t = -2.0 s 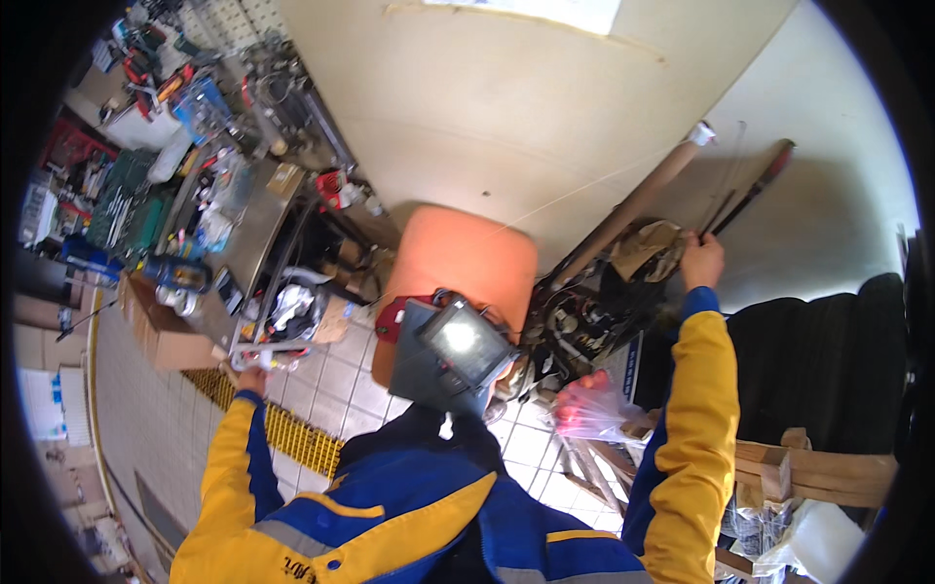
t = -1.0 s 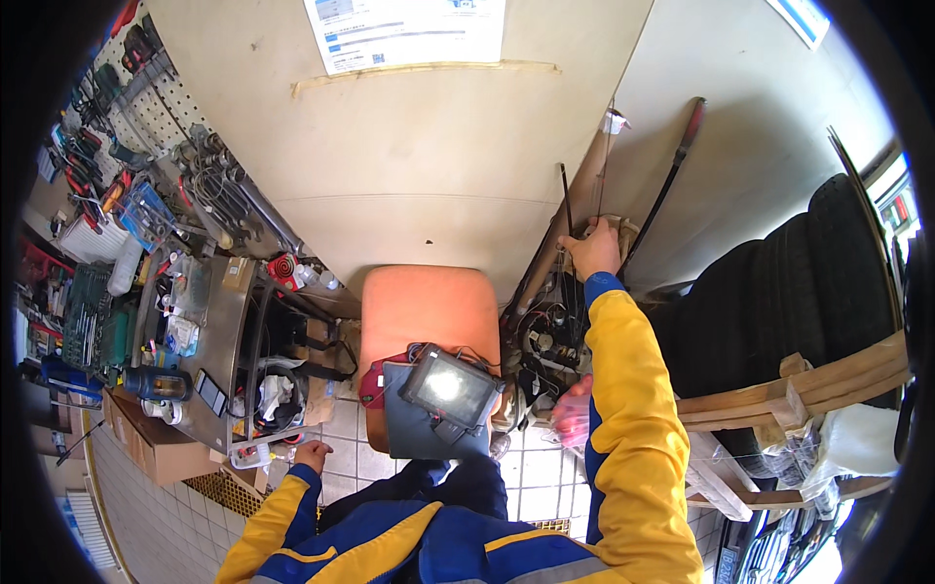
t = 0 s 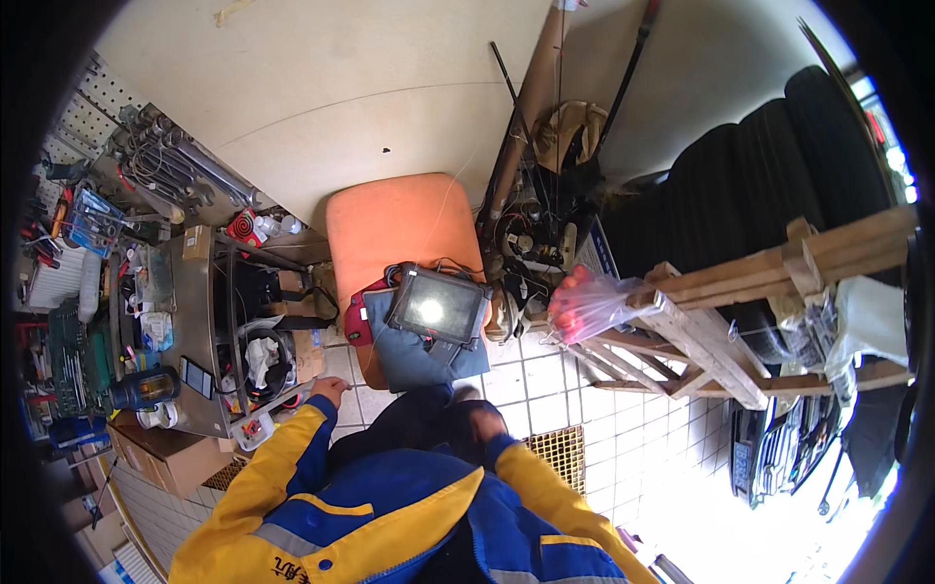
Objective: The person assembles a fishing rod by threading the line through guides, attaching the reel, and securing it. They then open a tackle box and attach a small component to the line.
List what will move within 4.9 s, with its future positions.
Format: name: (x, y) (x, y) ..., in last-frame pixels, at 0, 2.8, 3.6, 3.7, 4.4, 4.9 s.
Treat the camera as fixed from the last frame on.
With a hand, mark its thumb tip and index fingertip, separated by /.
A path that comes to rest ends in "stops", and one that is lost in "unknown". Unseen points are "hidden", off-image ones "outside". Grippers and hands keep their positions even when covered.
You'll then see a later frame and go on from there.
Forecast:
thin fishing line: (456, 175) hidden (432, 360) (423, 355) (429, 369) (432, 362)
left hand: (344, 384)/(347, 388) (419, 285)/(419, 282) (469, 458)/(479, 453) (470, 453)/(472, 448) (461, 413)/(460, 414) (463, 417)/(461, 415)
right hand: (472, 414)/(472, 418) (523, 465)/(514, 464) (476, 449)/(473, 447) (478, 448)/(474, 448) (498, 453)/(491, 448) (511, 458)/(507, 452)

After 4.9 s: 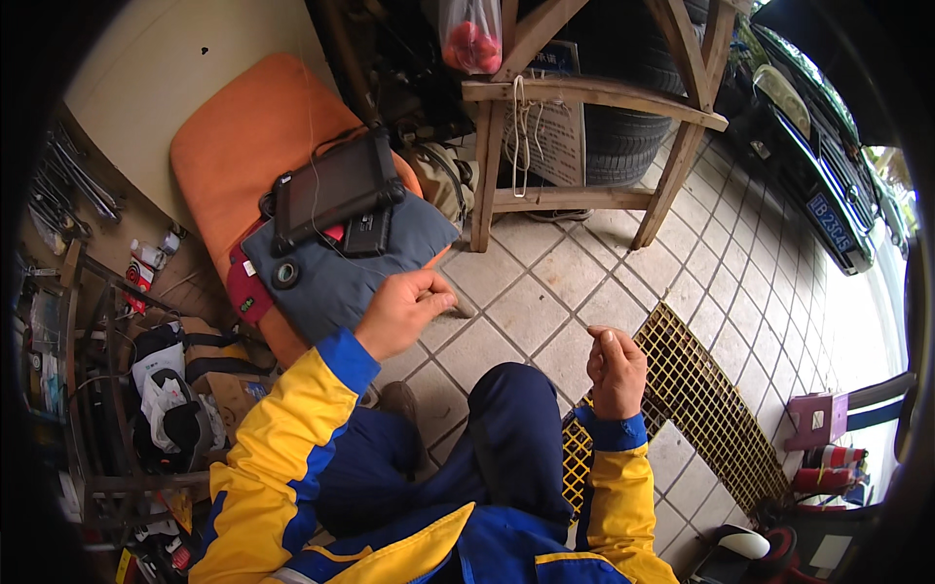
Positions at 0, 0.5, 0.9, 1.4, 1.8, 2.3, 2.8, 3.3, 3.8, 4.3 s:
thin fishing line: (316, 197) (311, 187) (316, 188) (322, 198) (320, 196) (325, 194) (327, 190) (322, 181) (321, 162) (326, 171)
olive canvas bag: (440, 175) (440, 175) (440, 175) (414, 132) (416, 134) (409, 99) (422, 127) (423, 139) (419, 124) (431, 152)
left hand: (450, 301)/(448, 304) (450, 320)/(442, 319) (438, 315)/(432, 318) (430, 301)/(426, 306) (430, 290)/(427, 295) (426, 285)/(426, 288) (425, 284)/(424, 285) (426, 233)/(424, 236) (440, 127)/(437, 121) (428, 122)/(426, 121)
right hand: (603, 333)/(588, 331) (527, 321)/(525, 320) (456, 212)/(487, 199) (434, 128)/(452, 128) (429, 127)/(439, 128) (437, 84)/(437, 77) (440, 129)/(440, 118) (439, 117)/(446, 115) (455, 131)/(454, 125) (439, 140)/(443, 127)

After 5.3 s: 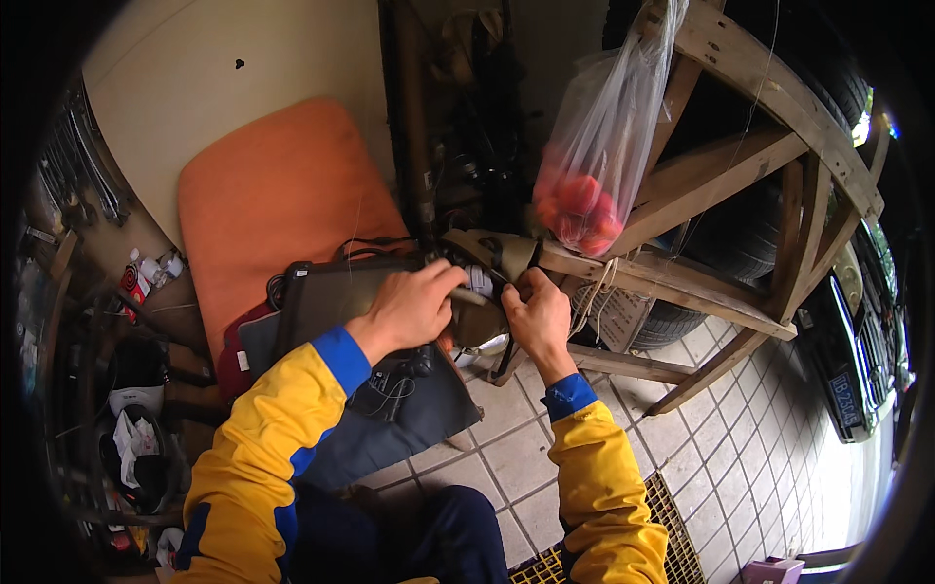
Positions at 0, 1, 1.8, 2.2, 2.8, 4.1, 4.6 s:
gray plastic tackle box: (476, 280) (466, 227) (447, 540) (418, 513) (483, 530) (566, 516) (540, 507)
left hand: (448, 300)/(460, 284) (455, 370)/(468, 350) (415, 522)/(417, 480) (421, 534)/(427, 503) (468, 515)/(480, 495) (544, 531)/(559, 507) (524, 513)/(536, 501)
right hand: (508, 286)/(519, 290) (490, 218)/(517, 170) (496, 541)/(501, 492) (457, 531)/(456, 503) (510, 551)/(508, 526) (562, 535)/(559, 534) (526, 532)/(551, 527)

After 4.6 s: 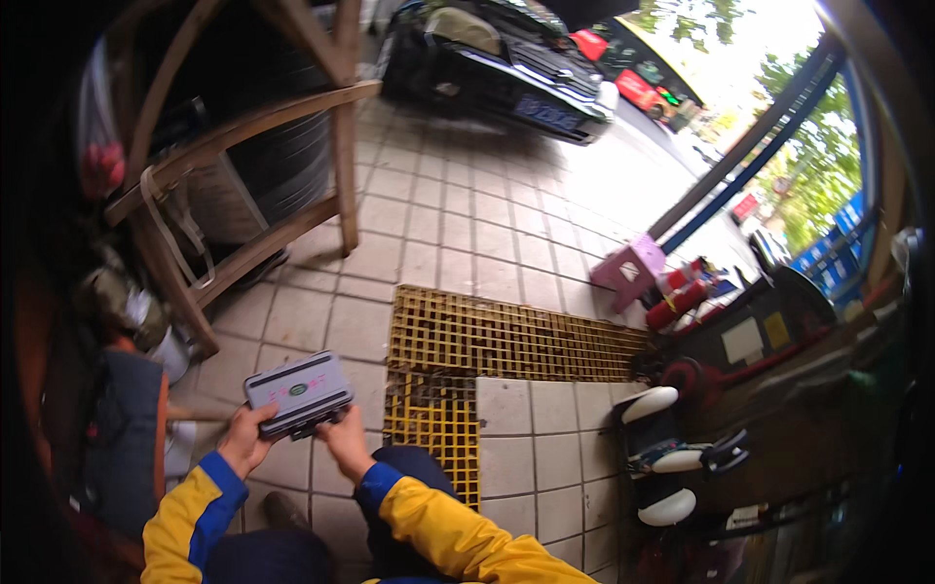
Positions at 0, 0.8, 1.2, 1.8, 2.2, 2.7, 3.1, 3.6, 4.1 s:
gray plastic tackle box: (298, 393) (293, 440) (297, 443) (294, 437) stops
left hand: (274, 405)/(282, 390) (282, 455)/(257, 434) (287, 467)/(265, 431) (255, 431)/(257, 440) (271, 467)/(268, 466) (268, 579)/(277, 528) (301, 570)/(289, 505) (284, 545)/(270, 506) (272, 541)/(258, 502)
right hand: (319, 423)/(337, 401) (318, 442)/(318, 426) (327, 453)/(333, 441) (338, 456)/(345, 453) (322, 455)/(331, 457) (322, 458)/(332, 450) (321, 437)/(318, 428) (300, 435)/(298, 437) (302, 441)/(302, 443)

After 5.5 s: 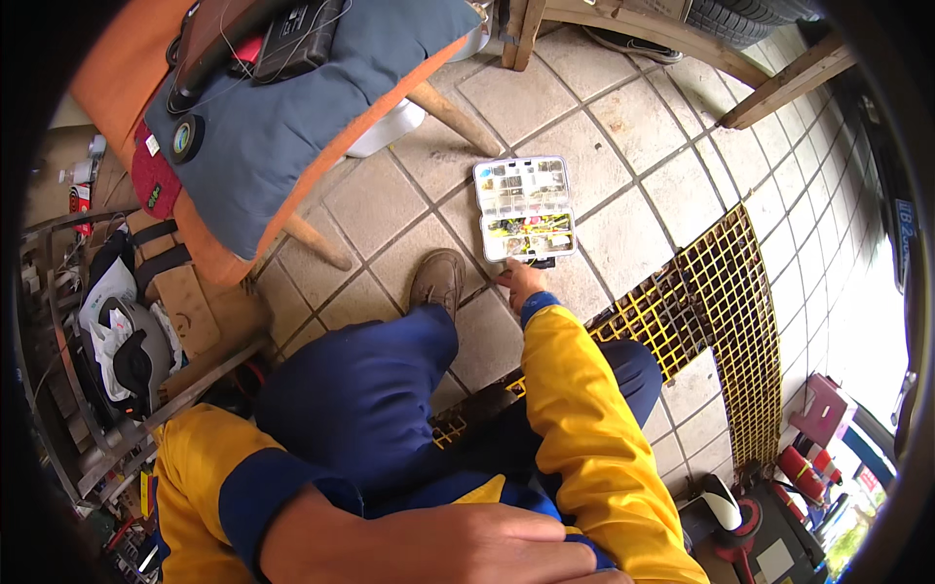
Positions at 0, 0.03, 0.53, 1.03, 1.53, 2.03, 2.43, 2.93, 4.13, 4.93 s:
gray plastic tackle box: (524, 210) (524, 210) (524, 210) (529, 206) (528, 206) (527, 204) (579, 132) stops
small red component with metal ring: hidden hidden hidden hidden hidden hidden hidden hidden (480, 241) (495, 262)
left hand: outside outside outside/(664, 565) outside/(640, 568) outside/(602, 555) outside/(606, 553) outside/(603, 552) outside/(607, 553) (546, 579)/(591, 546) (486, 215)/(484, 217)
right hand: (502, 263)/(501, 261) (503, 261)/(502, 261) (515, 252)/(509, 256) (542, 245)/(547, 246) (564, 223)/(558, 216) (535, 228)/(531, 221) (579, 223)/(576, 218) (578, 224)/(576, 223) (480, 249)/(481, 252) (498, 267)/(498, 269)

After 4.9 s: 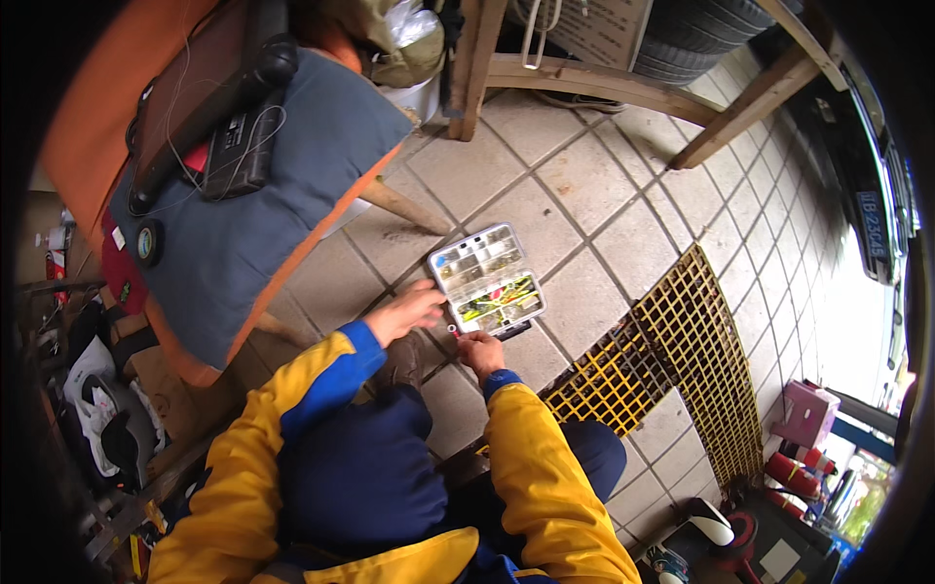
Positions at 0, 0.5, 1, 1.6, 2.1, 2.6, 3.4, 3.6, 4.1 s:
thin fishing line: (171, 108) (171, 108) (171, 108) (171, 108) (203, 79) (63, 150) (80, 175) (73, 187) (94, 158)
small red component with metal ring: (454, 333) (491, 253) (456, 323) (519, 389) (472, 390) (465, 396) (391, 463) (390, 456) (396, 455)
left hand: (441, 293)/(440, 292) (466, 264)/(472, 259) (365, 407)/(381, 407) (149, 143)/(147, 142) (196, 111)/(189, 110) (135, 277)/(139, 284) (365, 458)/(371, 459) (349, 455)/(358, 462) (364, 442)/(373, 446)
right hand: (458, 338)/(458, 340) (493, 263)/(491, 266) (445, 325)/(449, 324) (536, 396)/(539, 398) (491, 394)/(495, 398) (468, 397)/(456, 387) (421, 450)/(417, 434) (432, 424)/(401, 421) (419, 411)/(399, 399)

